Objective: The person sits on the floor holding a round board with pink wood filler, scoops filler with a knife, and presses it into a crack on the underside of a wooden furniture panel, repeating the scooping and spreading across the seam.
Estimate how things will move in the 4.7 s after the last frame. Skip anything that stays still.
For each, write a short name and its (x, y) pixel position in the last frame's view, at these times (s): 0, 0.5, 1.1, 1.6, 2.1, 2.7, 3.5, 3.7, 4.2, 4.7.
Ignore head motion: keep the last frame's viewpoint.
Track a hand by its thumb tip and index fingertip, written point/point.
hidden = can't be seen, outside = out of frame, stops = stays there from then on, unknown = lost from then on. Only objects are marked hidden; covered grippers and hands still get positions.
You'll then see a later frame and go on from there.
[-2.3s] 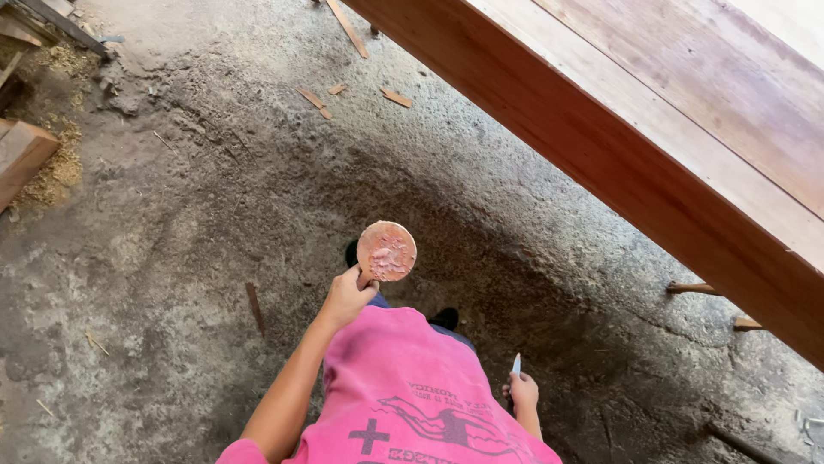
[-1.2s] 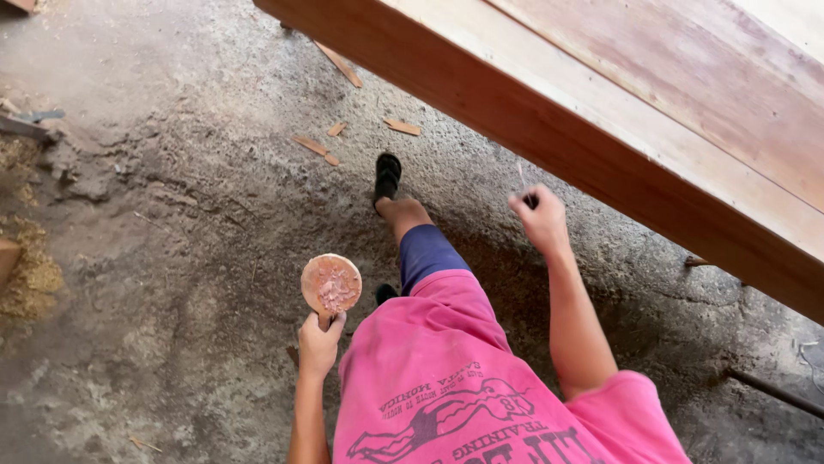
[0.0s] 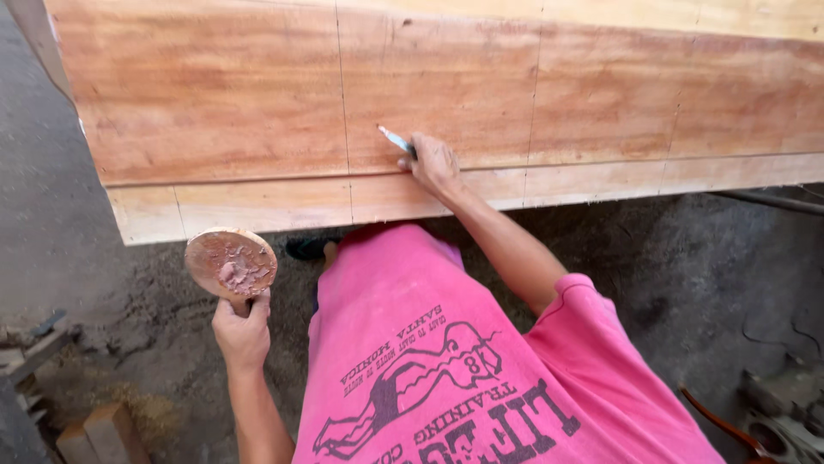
round wooden paddle board with pink filler: (230, 263) (226, 293) (225, 334) (164, 322) (12, 409) outside outside outside outside outside
putty knife with black handle: (402, 143) (401, 143) (330, 115) (321, 144) (208, 176) (191, 127) (225, 153) (226, 155) (84, 159) (6, 74)
left hand: (264, 285)/(257, 285) (265, 309)/(260, 310) (264, 344)/(254, 345) (197, 343)/(188, 335) (62, 418)/(66, 430) outside outside outside outside outside
right hand: (388, 154)/(407, 143) (390, 161)/(412, 150) (327, 137)/(345, 121) (306, 160)/(332, 154) (196, 197)/(227, 193) (178, 148)/(201, 148) (200, 163)/(221, 169) (201, 165)/(221, 172) (58, 149)/(84, 170) outside/(3, 85)

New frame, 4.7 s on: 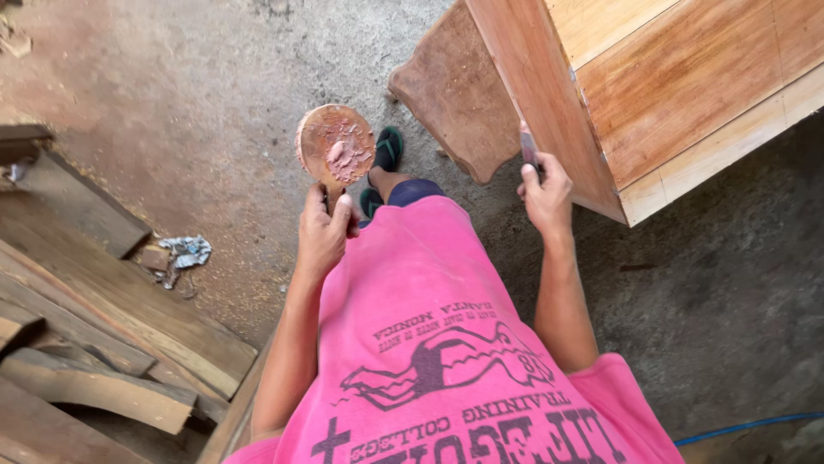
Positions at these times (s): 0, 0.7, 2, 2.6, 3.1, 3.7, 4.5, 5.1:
round wooden paddle board with pink filler: (336, 146) (298, 20) (703, 66) (695, 60) (650, 96) (490, 191) (494, 169) (501, 167)
putty knife with black handle: (529, 150) (454, 77) (494, 217) (523, 159) (503, 180) (475, 282) (511, 213) (572, 169)
left hand: (346, 197)/(342, 197) (277, 68)/(266, 56) (639, 83)/(646, 62) (651, 72)/(685, 55) (621, 104)/(639, 83) (467, 192)/(477, 174) (469, 166)/(473, 151) (480, 168)/(476, 153)
right hand: (525, 164)/(525, 158) (454, 94)/(461, 80) (488, 217)/(494, 219) (517, 159)/(528, 163) (494, 179)/(504, 182) (475, 282)/(478, 281) (514, 211)/(523, 211) (575, 164)/(572, 155)

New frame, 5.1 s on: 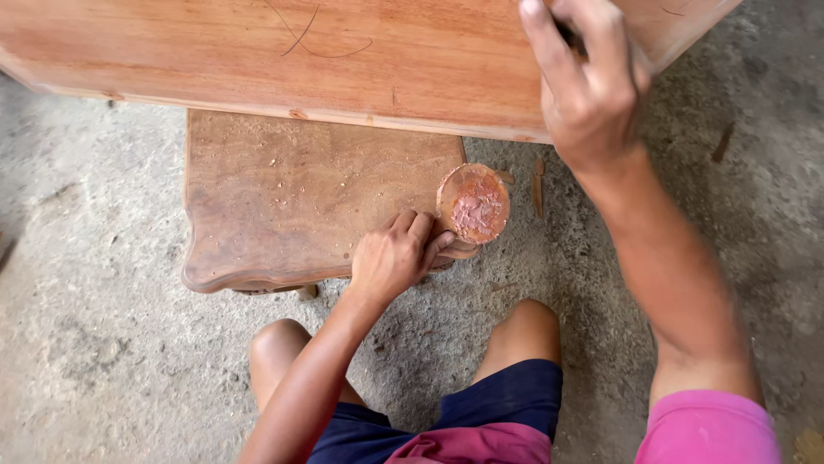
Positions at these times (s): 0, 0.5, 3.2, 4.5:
round wooden paddle board with pink filler: (472, 204) (476, 206) (474, 207) (345, 159)
putty knife with black handle: (564, 28) outside hidden (512, 40)
left hand: (450, 236)/(424, 229) (456, 238)/(427, 233) (456, 235)/(425, 227) (334, 216)/(322, 208)
right hand: (554, 25)/(529, 1) outside unknown

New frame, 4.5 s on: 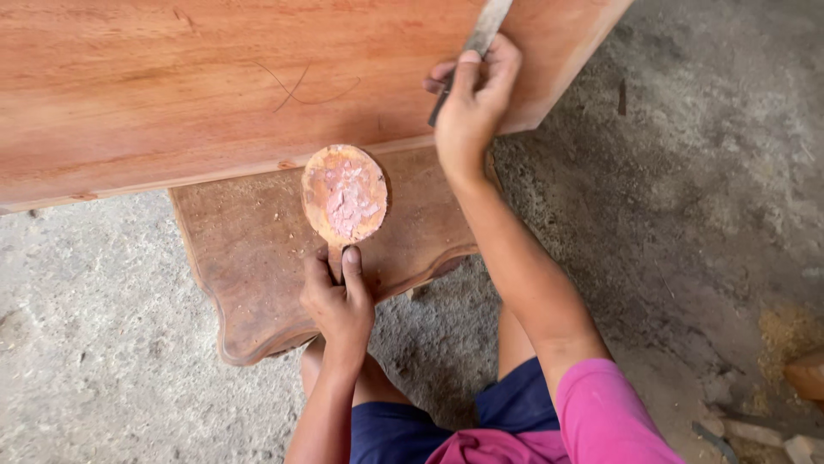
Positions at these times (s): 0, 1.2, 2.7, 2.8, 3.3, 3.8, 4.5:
round wooden paddle board with pink filler: (344, 195) (373, 203) (377, 202) stops
putty knife with black handle: (474, 52) (565, 15) (587, 9) (535, 13) (525, 36) hidden hidden
left hand: (350, 250)/(334, 247) (369, 254)/(346, 249) (373, 253)/(350, 247) stops
right hand: (459, 47)/(462, 32) (540, 6)/outside (611, 9)/(593, 17) (569, 39)/(553, 14) (520, 35)/(496, 5) (612, 31)/(607, 41) (574, 38)/(554, 60)

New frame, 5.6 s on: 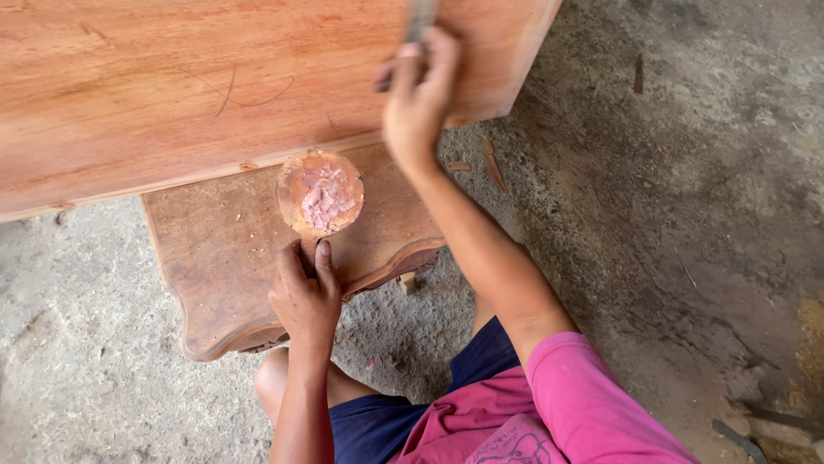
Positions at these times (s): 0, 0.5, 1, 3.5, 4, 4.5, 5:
round wooden paddle board with pink filler: (321, 193) (350, 193) (348, 195) (332, 199) stops
putty knife with black handle: (415, 31) (396, 162) (394, 207) hidden (505, 8) (500, 25) (497, 38)
left hand: (325, 245)/(304, 244) (346, 247)/(321, 239) (343, 250)/(321, 242) (330, 248)/(306, 244) (328, 250)/(306, 242) (327, 254)/(304, 247) (331, 247)/(308, 242)
right hand: (406, 44)/(407, 29) (425, 170)/(410, 154) (421, 222)/(403, 206) unknown

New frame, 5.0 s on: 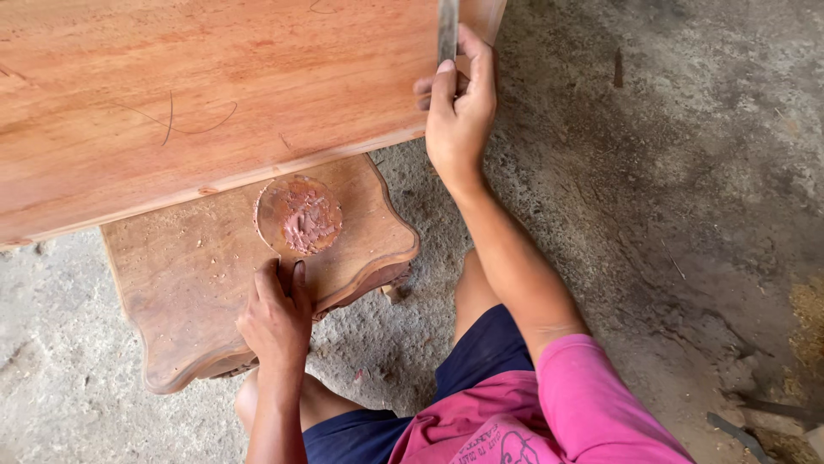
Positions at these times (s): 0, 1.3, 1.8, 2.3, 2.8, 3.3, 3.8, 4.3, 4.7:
round wooden paddle board with pink filler: (299, 217) (297, 217) (297, 216) (297, 217) (296, 217) (296, 215) (296, 218) (286, 221) (282, 223)
putty knife with black handle: (447, 49) (424, 19) (480, 37) (462, 26) (416, 18) (440, 21) (463, 25) (486, 28) (454, 26)
left hand: (299, 266)/(276, 263) (298, 266)/(276, 263) (298, 266)/(275, 263) (298, 267)/(275, 263) (297, 265)/(274, 261) (298, 265)/(276, 262) (297, 265)/(275, 262) (287, 268)/(262, 265) (285, 270)/(258, 267)
right hand: (448, 65)/(454, 32) (423, 39)/(427, 9) (455, 35)/outside (452, 47)/(431, 1) (434, 38)/outside unknown

